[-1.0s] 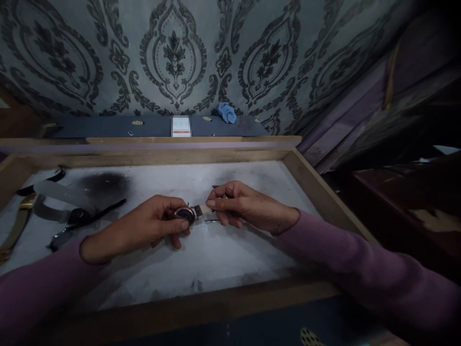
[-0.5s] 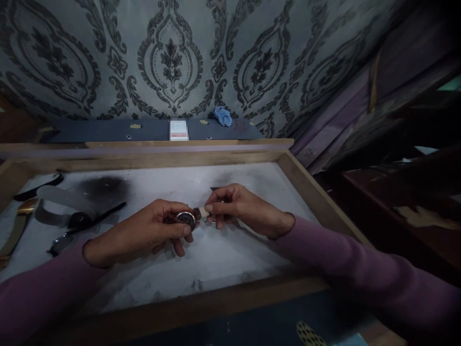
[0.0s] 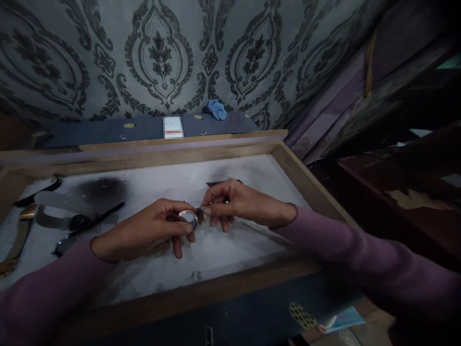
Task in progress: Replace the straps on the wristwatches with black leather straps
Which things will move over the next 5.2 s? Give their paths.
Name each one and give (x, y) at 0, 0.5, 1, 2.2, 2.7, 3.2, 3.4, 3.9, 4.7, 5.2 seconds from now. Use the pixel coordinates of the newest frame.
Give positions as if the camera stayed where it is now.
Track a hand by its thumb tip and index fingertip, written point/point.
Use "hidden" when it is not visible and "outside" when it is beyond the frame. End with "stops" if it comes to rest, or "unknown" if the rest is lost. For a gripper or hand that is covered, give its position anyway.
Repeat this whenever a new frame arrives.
leather strap with beige lining and buckle: (207, 211) (217, 201) (209, 207) stops
left hand: (199, 228)/(201, 230) (207, 219)/(204, 223) (202, 227)/(202, 229) (197, 228)/(199, 232) stops
right hand: (200, 215)/(205, 215) (209, 202)/(216, 210) (201, 206)/(207, 213) (200, 211)/(202, 217) (201, 211)/(202, 218) (201, 211)/(201, 218) (201, 210)/(202, 217) stops

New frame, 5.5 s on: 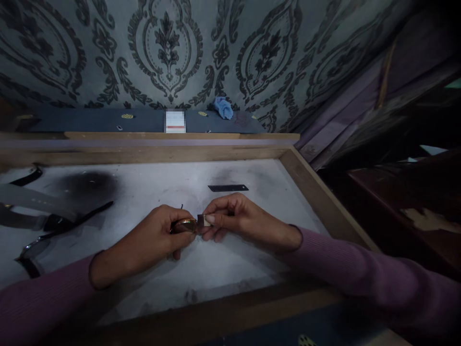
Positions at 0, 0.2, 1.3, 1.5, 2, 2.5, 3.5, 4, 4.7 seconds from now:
leather strap with beige lining and buckle: (208, 220) (208, 220) (207, 221) (208, 222) (210, 215) (209, 220) (202, 230) (213, 221) (211, 226)
left hand: (195, 239)/(197, 244) (194, 239)/(197, 244) (194, 238)/(194, 244) (195, 237)/(193, 245) (196, 239)/(199, 242) (203, 233)/(195, 238) (198, 234)/(188, 239) (205, 233)/(199, 243) (196, 247)/(198, 253)
right hand: (201, 219)/(201, 226) (201, 220)/(201, 225) (201, 220)/(200, 227) (201, 221)/(200, 227) (203, 212)/(203, 220) (203, 217)/(202, 224) (197, 234)/(203, 244) (210, 219)/(209, 230) (208, 226)/(211, 239)

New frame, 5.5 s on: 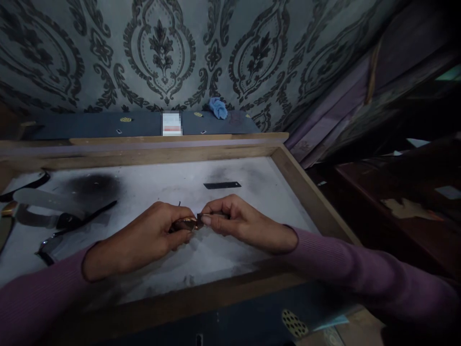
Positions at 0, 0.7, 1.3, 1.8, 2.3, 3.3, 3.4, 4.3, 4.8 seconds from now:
leather strap with beige lining and buckle: (204, 219) (205, 218) (204, 222) (202, 224) (202, 224) (199, 226) (199, 226) (214, 226) (212, 222)
left hand: (189, 234)/(185, 246) (190, 234)/(192, 241) (193, 235)/(193, 243) (201, 233)/(196, 238) (201, 230)/(197, 237) (199, 228)/(197, 233) (199, 229)/(196, 234) (198, 227)/(195, 235) (197, 225)/(193, 232)
right hand: (198, 225)/(201, 232) (198, 220)/(203, 232) (200, 224)/(199, 236) (200, 227)/(205, 239) (200, 227)/(204, 240) (197, 228)/(209, 239) (197, 229)/(210, 239) (215, 192)/(219, 200) (231, 185)/(230, 190)

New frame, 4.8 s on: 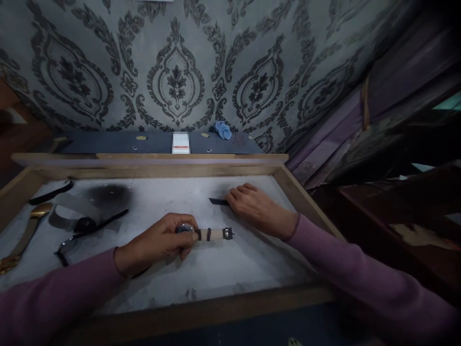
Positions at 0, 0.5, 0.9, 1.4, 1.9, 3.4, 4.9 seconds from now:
leather strap with beige lining and buckle: (215, 234) (215, 239) (213, 237) (213, 239) (211, 237) (209, 238) (204, 233)
black utility knife blade: (222, 202) (223, 205) (222, 209) (220, 211) (207, 225) (204, 231) (211, 221)
right hand: (234, 200)/(233, 205) (233, 209)/(235, 205) (234, 206)/(233, 210) (232, 205)/(231, 212) (219, 222)/(224, 236) (223, 229)/(214, 240) (198, 234)/(206, 235)

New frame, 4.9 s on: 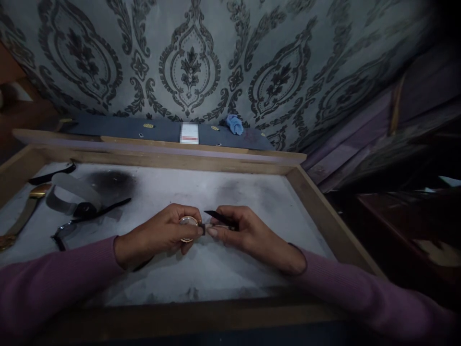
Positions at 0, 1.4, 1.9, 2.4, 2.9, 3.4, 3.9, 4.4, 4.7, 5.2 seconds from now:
leather strap with beige lining and buckle: (212, 230) (211, 229) (210, 230) (216, 234) (219, 234) stops
black utility knife blade: (221, 218) (223, 217) (222, 217) (222, 219) (214, 221) (213, 222) (211, 225) stops
right hand: (206, 231)/(214, 233) (205, 230)/(207, 240) (205, 231)/(207, 241) (209, 224)/(211, 235) (219, 221)/(226, 236) (219, 223)/(223, 237) (218, 228)/(216, 237) stops

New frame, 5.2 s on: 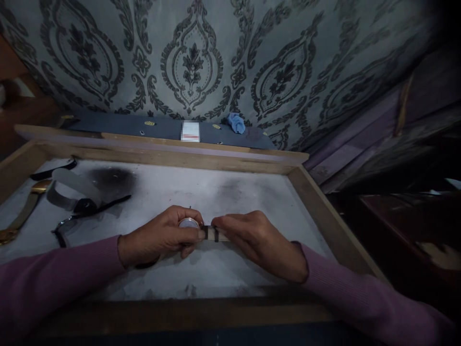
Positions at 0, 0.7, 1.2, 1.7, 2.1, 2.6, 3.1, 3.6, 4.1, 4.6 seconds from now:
black utility knife blade: (212, 226) (223, 219) (224, 220) (213, 214) (216, 221) (215, 223) stops
right hand: (221, 227)/(217, 238) (210, 231)/(212, 235) (209, 235)/(207, 241) (215, 220)/(214, 227) (218, 220)/(223, 234) (217, 222)/(220, 237) (214, 229)/(214, 242) (213, 232)/(212, 247) stops

